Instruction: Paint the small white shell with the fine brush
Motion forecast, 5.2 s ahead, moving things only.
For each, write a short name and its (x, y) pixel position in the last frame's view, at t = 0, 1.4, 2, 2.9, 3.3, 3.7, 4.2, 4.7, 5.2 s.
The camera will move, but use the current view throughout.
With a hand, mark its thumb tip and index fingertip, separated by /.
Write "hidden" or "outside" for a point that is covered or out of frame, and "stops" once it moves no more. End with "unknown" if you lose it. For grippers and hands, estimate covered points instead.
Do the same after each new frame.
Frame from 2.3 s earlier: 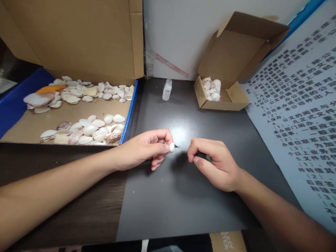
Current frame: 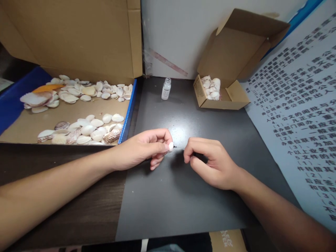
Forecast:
fine brush with black handle: (191, 153) (188, 158) (187, 158) (189, 159) (193, 153) (193, 155) (192, 154) (192, 148) (191, 150)
right hand: (193, 158)/(191, 168) (191, 166)/(186, 174) (188, 164)/(179, 172) (191, 162)/(182, 172) (195, 156)/(191, 170) (196, 157)/(193, 171) (195, 158)/(190, 170) (194, 154)/(190, 167) (194, 156)/(189, 167)

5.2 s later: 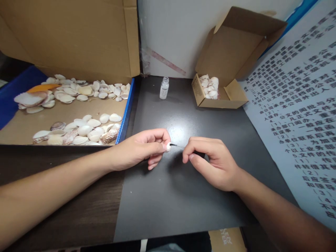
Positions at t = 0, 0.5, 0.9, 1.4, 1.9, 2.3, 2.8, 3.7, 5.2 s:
fine brush with black handle: (189, 149) (190, 150) (189, 154) (190, 147) (189, 151) (189, 156) (189, 151) (190, 158) (188, 154)
right hand: (192, 155)/(187, 167) (192, 155)/(187, 167) (192, 156)/(187, 168) (192, 154)/(187, 165) (191, 155)/(186, 166) (191, 161)/(186, 173) (189, 156)/(186, 166) (187, 163)/(195, 175) (184, 163)/(190, 173)

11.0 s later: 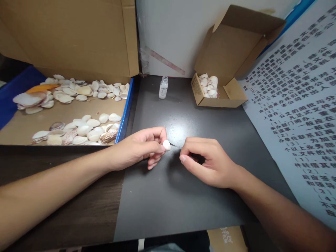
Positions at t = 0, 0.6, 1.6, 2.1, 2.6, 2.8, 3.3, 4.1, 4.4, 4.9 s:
fine brush with black handle: (186, 152) (187, 155) (190, 161) (188, 160) (189, 160) (186, 157) (188, 159) (190, 160) (189, 161) (187, 159)
right hand: (182, 159)/(189, 168) (181, 162)/(192, 173) (186, 172)/(194, 182) (183, 169)/(192, 179) (183, 168)/(195, 179) (181, 163)/(196, 175) (181, 166)/(191, 176) (184, 169)/(197, 178) (184, 170)/(198, 179) (182, 166)/(198, 176)

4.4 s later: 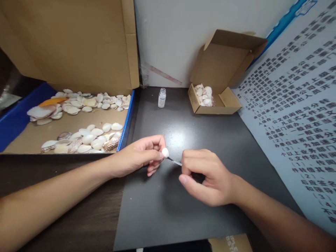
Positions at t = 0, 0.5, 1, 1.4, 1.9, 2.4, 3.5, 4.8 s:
small white shell: (165, 153) (165, 153) (165, 153) (165, 153) (164, 152) (165, 153) (162, 145) (164, 150)
fine brush with black handle: (186, 167) (184, 165) (186, 162) (183, 164) (183, 165) (183, 163) (177, 161) (178, 158)
left hand: (170, 156)/(160, 154) (170, 157)/(161, 155) (168, 157)/(161, 154) (168, 158)/(161, 154) (167, 157)/(161, 154) (168, 158)/(162, 155) (168, 148)/(157, 148) (167, 152)/(158, 150)
right hand: (181, 175)/(195, 184) (179, 172)/(195, 181) (180, 169)/(194, 180) (177, 172)/(189, 180) (176, 170)/(193, 180) (177, 167)/(191, 178) (173, 164)/(186, 175) (176, 166)/(186, 170)

